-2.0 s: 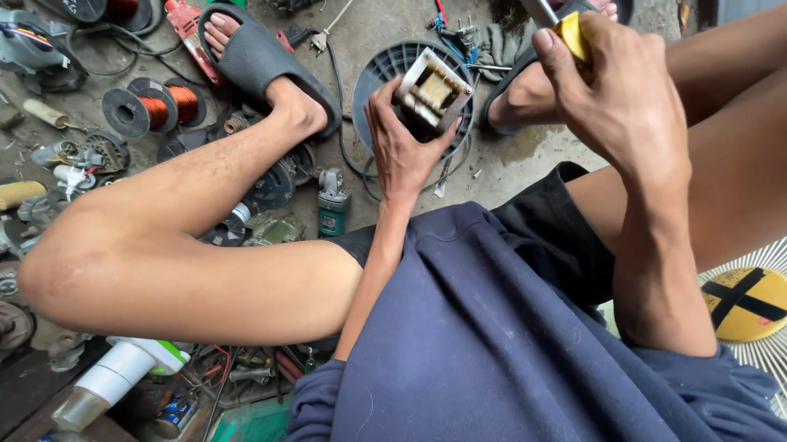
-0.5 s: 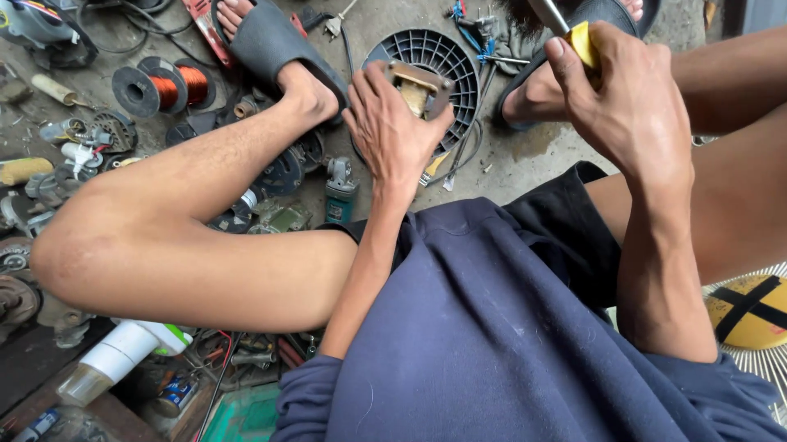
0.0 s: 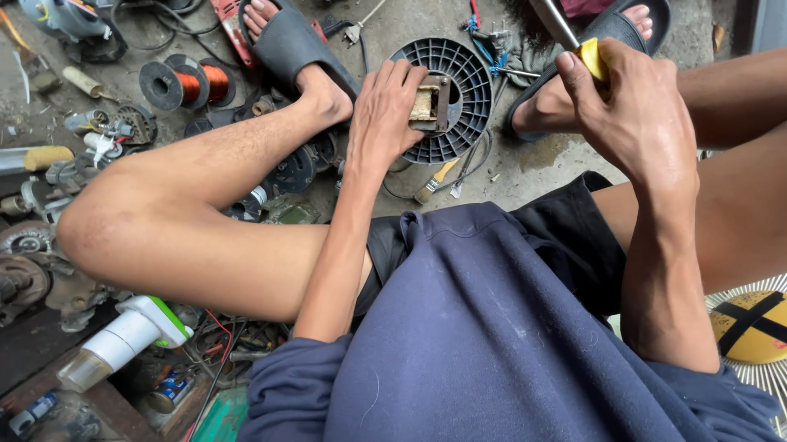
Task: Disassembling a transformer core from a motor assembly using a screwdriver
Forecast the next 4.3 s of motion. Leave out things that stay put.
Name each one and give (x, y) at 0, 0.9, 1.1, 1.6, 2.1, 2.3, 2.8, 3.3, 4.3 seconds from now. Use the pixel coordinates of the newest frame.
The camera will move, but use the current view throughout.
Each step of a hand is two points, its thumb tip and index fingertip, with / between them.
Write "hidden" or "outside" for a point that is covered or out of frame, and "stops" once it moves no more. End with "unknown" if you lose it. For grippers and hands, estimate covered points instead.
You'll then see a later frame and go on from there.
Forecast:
rusty transformer core: (425, 104) (430, 96) (434, 98) (438, 95) (444, 94) stops
yellow-handled wire brush: (575, 44) (580, 45) (583, 38) (561, 48) (469, 84) (463, 60) (452, 58) (454, 59) (473, 65)
left hand: (420, 137)/(420, 69) (449, 110)/(397, 85) (454, 112)/(403, 88) (466, 106)/(404, 85) (464, 109)/(411, 91) (467, 107)/(415, 88) (444, 97)/(418, 83) (468, 97)/(421, 87) (470, 97)/(420, 88)
right hand: (566, 57)/(597, 94) (573, 58)/(604, 96) (573, 49)/(605, 87) (553, 65)/(584, 99) (474, 104)/(517, 126) (475, 74)/(521, 94) (453, 76)/(480, 93) (460, 85)/(493, 100) (471, 88)/(508, 105)

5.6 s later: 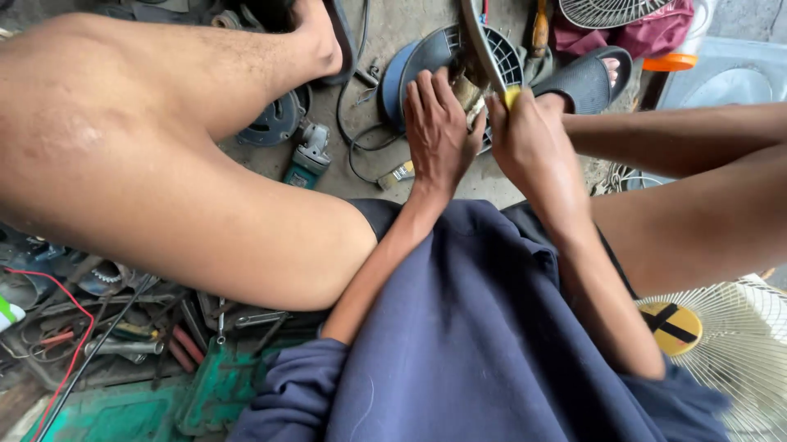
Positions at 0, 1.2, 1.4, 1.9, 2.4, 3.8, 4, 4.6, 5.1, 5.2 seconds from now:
rusty transformer core: (469, 93) (442, 97) (439, 98) (456, 62) (459, 47) (461, 52) (461, 48) (455, 48) (453, 52) (453, 43)
yellow-handled wire brush: (494, 74) (571, 74) (574, 44) (623, 9) outside (524, 56) (538, 71) (523, 58) (495, 66) (489, 14)
left hand: (483, 100)/(445, 70) (454, 108)/(419, 55) (450, 105)/(405, 69) (471, 86)/(452, 21) (476, 77)/(452, 10) (482, 74)/(457, 13) (479, 77)/(451, 14) (478, 75)/(447, 7) (470, 73)/(449, 7) (468, 75)/(445, 7)
right hand: (494, 86)/(519, 103) (572, 134)/(608, 121) (601, 83)/(628, 104) (649, 55)/(667, 77) (626, 26)/(648, 62) (555, 104)/(573, 85) (556, 124)/(570, 77) (541, 116)/(552, 108) (505, 114)/(524, 104) (502, 70)/(516, 75)

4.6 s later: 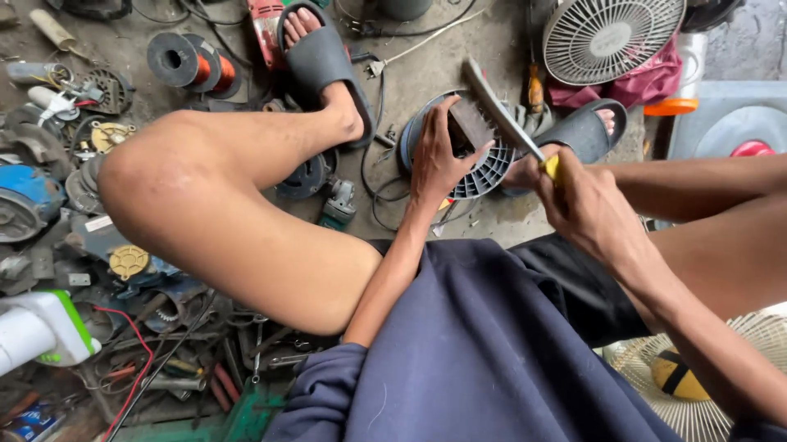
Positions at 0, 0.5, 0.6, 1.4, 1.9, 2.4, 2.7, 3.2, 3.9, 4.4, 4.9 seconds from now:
rusty transformer core: (467, 126) (466, 129) (466, 122) (478, 129) (476, 142) (469, 126) (472, 127) (478, 126) (473, 67) (461, 67) (462, 67)
yellow-handled wire brush: (519, 133) (498, 140) (490, 102) (618, 69) (623, 72) (628, 86) (606, 87) (526, 84) (531, 46) (519, 39) (515, 39)
large black ribbed plastic spool: (465, 147) (465, 147) (465, 147) (465, 147) (465, 147) (465, 147) (465, 147) (467, 138) (464, 73) stops
left hand: (489, 145)/(458, 98) (483, 143)/(459, 98) (482, 145)/(456, 98) (488, 147)/(461, 96) (462, 144)/(454, 104) (463, 153)/(454, 102) (489, 156)/(437, 103) (457, 121)/(429, 128) (446, 60)/(419, 66) (430, 57)/(415, 64) (431, 61)/(402, 75)
right hand: (541, 177)/(549, 170) (510, 176)/(526, 168) (506, 141)/(519, 144) (606, 85)/(624, 118) (615, 90)/(630, 124) (616, 86)/(631, 120) (596, 95)/(608, 121) (497, 112)/(512, 120) (495, 46)/(501, 52) (484, 47)/(496, 46) (478, 43)/(507, 31)

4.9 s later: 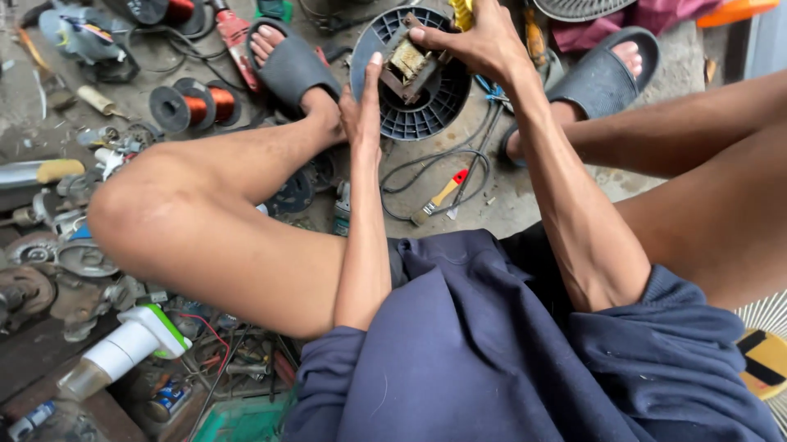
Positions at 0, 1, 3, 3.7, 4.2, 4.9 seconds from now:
rusty transformer core: (412, 59) (425, 99) hidden (424, 80) stops
yellow-handled wire brush: (461, 12) (476, 5) (396, 75) (401, 39) (436, 15) outside
large black ribbed plastic spool: (409, 74) (423, 109) (418, 85) stops
left hand: (374, 65)/(367, 78) (239, 197)/(231, 190) unknown
right hand: (418, 31)/(455, 5) (426, 52)/(459, 60) (435, 87)/(439, 75) (452, 77)/(453, 50) (461, 46)/(467, 21) outside/(605, 12)

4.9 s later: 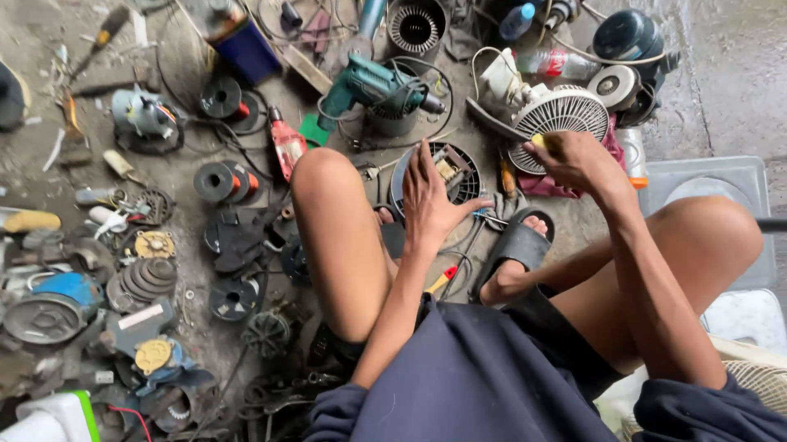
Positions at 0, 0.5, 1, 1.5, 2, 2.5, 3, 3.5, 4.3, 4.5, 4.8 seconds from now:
rusty transformer core: (449, 168) (441, 173) (443, 169) (443, 173) (449, 174) (450, 174) (454, 172) (453, 174) (463, 167) stops
yellow-handled wire brush: (512, 133) (488, 168) (475, 149) (497, 164) (505, 158) (473, 149) (474, 138) (477, 142) stops
left hand: (490, 201)/(424, 142) (463, 189)/(428, 162) (463, 185)/(427, 165) (485, 195)/(430, 161) (467, 187)/(438, 160) (470, 180)/(437, 159) (471, 184)/(439, 162) (472, 190)/(439, 163) (480, 171)/(448, 155) (476, 172)/(447, 154) (469, 170)/(443, 154)
right hand: (529, 146)/(549, 162) (497, 189)/(516, 210) (480, 165)/(498, 183) (502, 178)/(520, 208) (512, 174)/(519, 210) (476, 165)/(494, 184) (474, 165)/(495, 173) (475, 174)/(487, 174) (482, 173)/(497, 187) (482, 170)/(493, 183) (481, 171)/(489, 183)

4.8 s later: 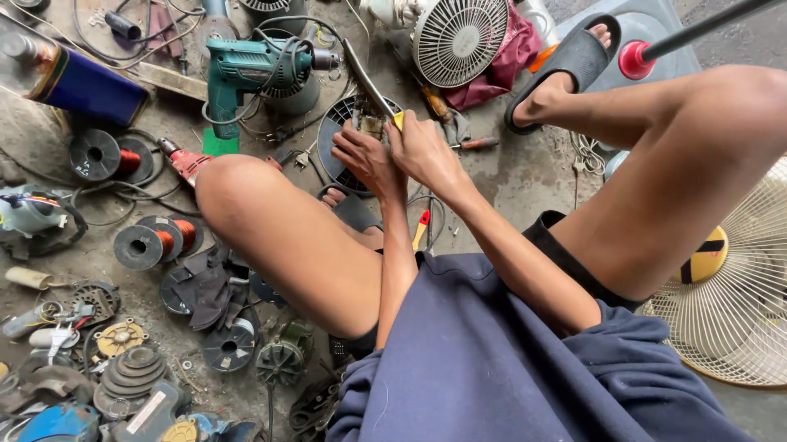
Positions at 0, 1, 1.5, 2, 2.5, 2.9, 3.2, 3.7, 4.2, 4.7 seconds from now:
rusty transformer core: (370, 125) (374, 136) (368, 127) (365, 137) (361, 144) (366, 143) (368, 139) (361, 137) (371, 143) (372, 142)
yellow-handled wire brush: (379, 98) (382, 104) (377, 100) (349, 88) (369, 119) (373, 127) (374, 124) (357, 98) (381, 131) (363, 101)
left hand: (385, 128)/(351, 122) (372, 139)/(350, 126) (393, 129)/(345, 120) (386, 134)/(342, 131) (384, 141)/(336, 140) (388, 143)/(341, 138) (388, 135)/(342, 132) (381, 136)/(343, 135) (390, 142)/(345, 136) (393, 149)/(345, 143)
right hand: (391, 127)/(406, 135) (386, 127)/(405, 139) (383, 120)/(409, 139) (358, 106)/(384, 119) (373, 135)/(388, 132) (382, 147)/(402, 155) (379, 134)/(397, 119) (364, 119)/(387, 126) (388, 154)/(408, 158) (366, 122)/(387, 129)

